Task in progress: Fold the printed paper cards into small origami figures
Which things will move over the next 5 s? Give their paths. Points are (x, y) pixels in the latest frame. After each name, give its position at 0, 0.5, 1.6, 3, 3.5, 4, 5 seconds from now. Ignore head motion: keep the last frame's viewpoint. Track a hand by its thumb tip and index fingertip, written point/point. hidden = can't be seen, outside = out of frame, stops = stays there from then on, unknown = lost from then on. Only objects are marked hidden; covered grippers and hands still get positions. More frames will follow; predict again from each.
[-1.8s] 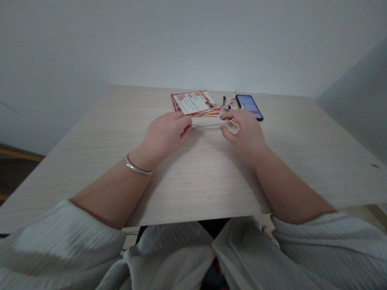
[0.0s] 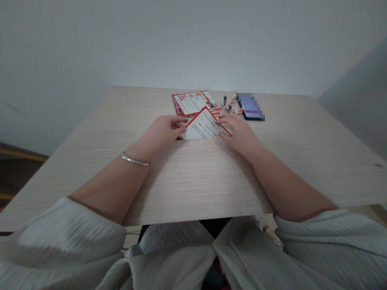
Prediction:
folded printed paper flyer: (204, 126) (207, 128) (204, 130) (208, 131) (209, 132) (210, 133) (218, 136)
left hand: (186, 129)/(190, 124) (193, 134)/(196, 134) (192, 136)/(196, 119) (197, 143)/(202, 143) (203, 143)/(201, 148) (201, 145)/(207, 145) (207, 156)/(217, 149)
right hand: (219, 135)/(212, 126) (222, 129)/(217, 129) (215, 138)/(214, 134) (219, 138)/(222, 145) (218, 141)/(220, 144) (219, 137)/(219, 141) (219, 145)/(222, 146)

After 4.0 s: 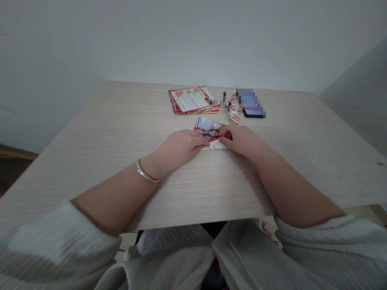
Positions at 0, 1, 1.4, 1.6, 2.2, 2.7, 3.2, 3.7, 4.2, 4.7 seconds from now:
folded printed paper flyer: (213, 134) (221, 136) (223, 142) (223, 141) (222, 140) (220, 137) stops
left hand: (204, 146)/(210, 145) (210, 158)/(220, 150) (206, 170)/(217, 157) (206, 170)/(214, 154) (205, 170)/(210, 153) (206, 172)/(211, 153) (204, 171)/(209, 153) (204, 166)/(202, 159) (202, 156)/(201, 155) (210, 166)/(209, 155)
right hand: (222, 138)/(222, 141) (222, 146)/(225, 147) (226, 147)/(230, 152) (226, 146)/(230, 150) (228, 144)/(230, 147) (217, 146)/(220, 148) (219, 146)/(222, 148) (220, 146)/(222, 149) (217, 145)/(219, 148) (229, 144)/(227, 144)

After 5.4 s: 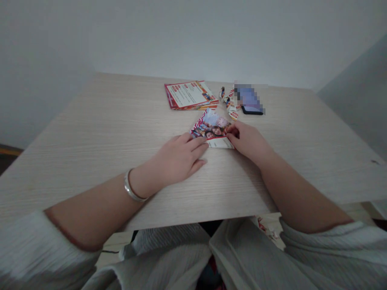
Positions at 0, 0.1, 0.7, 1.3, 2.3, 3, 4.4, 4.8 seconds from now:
left hand: (206, 161)/(206, 148) (208, 163)/(207, 148) (208, 161)/(211, 147) (208, 160)/(212, 146) (200, 156)/(193, 154) (186, 151)/(180, 153) (195, 150)/(190, 149) (187, 147)/(180, 149)
right hand: (229, 135)/(226, 135) (229, 130)/(227, 134) (226, 137)/(224, 136) (226, 138)/(225, 139) (216, 144)/(211, 146) (213, 146)/(214, 148) (233, 150)/(225, 152) (240, 151)/(234, 154)

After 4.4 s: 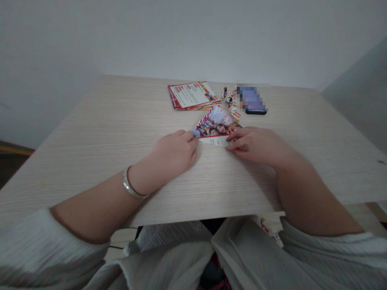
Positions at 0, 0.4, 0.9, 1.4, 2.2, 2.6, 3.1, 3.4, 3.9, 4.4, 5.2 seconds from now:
folded printed paper flyer: (216, 127) (216, 127) (212, 132) (207, 130) (208, 130) (207, 128) (205, 131) (207, 130) (219, 127) (206, 136) (204, 137)
left hand: (198, 150)/(193, 148) (189, 147)/(182, 148) (193, 142)/(189, 139) (202, 141)/(196, 145) (196, 137)/(192, 144) (192, 137)/(192, 142) (200, 142)/(198, 145) (192, 139)/(192, 142) (178, 133)/(180, 136) (189, 139)/(193, 136) (203, 161)/(206, 157)
right hand: (234, 149)/(227, 151) (241, 150)/(236, 154) (219, 148)/(218, 141) (213, 141)/(209, 144) (230, 134)/(226, 136) (225, 134)/(219, 132) (210, 142)/(206, 145) (218, 139)/(212, 140) (238, 132)/(235, 133) (226, 140)/(223, 144) (216, 143)/(213, 134)

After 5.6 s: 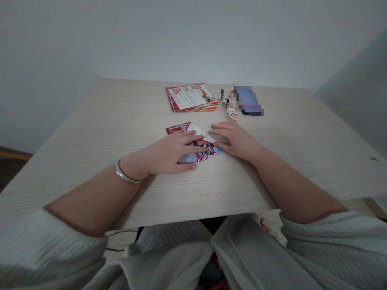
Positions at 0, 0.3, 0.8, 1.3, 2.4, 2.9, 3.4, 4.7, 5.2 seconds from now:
folded printed paper flyer: (197, 142) (196, 142) (196, 141) (196, 138) (194, 137) (195, 130) (195, 130) (196, 129) (191, 128)
left hand: (196, 165)/(209, 151) (195, 164)/(203, 144) (198, 164)/(200, 148) (189, 140)/(186, 143) (187, 140)/(185, 141) (187, 141)/(193, 138) (187, 143)/(191, 140) (195, 150)/(196, 138) (197, 151)/(197, 140)
right hand: (214, 143)/(207, 135) (211, 152)/(206, 145) (211, 149)/(207, 149) (213, 146)/(210, 146) (208, 150)/(199, 145) (210, 144)/(202, 142) (214, 144)/(210, 144) (219, 139)/(213, 141) (213, 140)/(207, 142)

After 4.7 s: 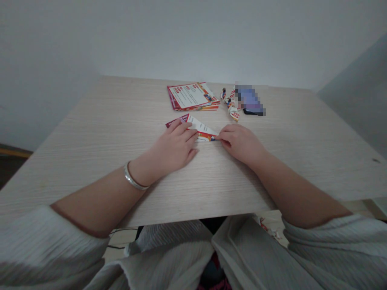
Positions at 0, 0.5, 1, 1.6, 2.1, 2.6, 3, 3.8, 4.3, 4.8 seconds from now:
left hand: (197, 149)/(198, 138) (199, 151)/(199, 140) (203, 156)/(200, 140) (204, 154)/(208, 138) (203, 152)/(208, 138) (203, 152)/(208, 138) (204, 152)/(209, 138) (200, 150)/(198, 142) (186, 141)/(177, 143) (184, 134)/(179, 131)
right hand: (221, 139)/(215, 141) (215, 140)/(209, 142) (217, 139)/(213, 141) (221, 139)/(216, 141) (226, 140)/(217, 139) (225, 140)/(217, 143) (229, 138)/(221, 142) (220, 142)/(210, 143) stops

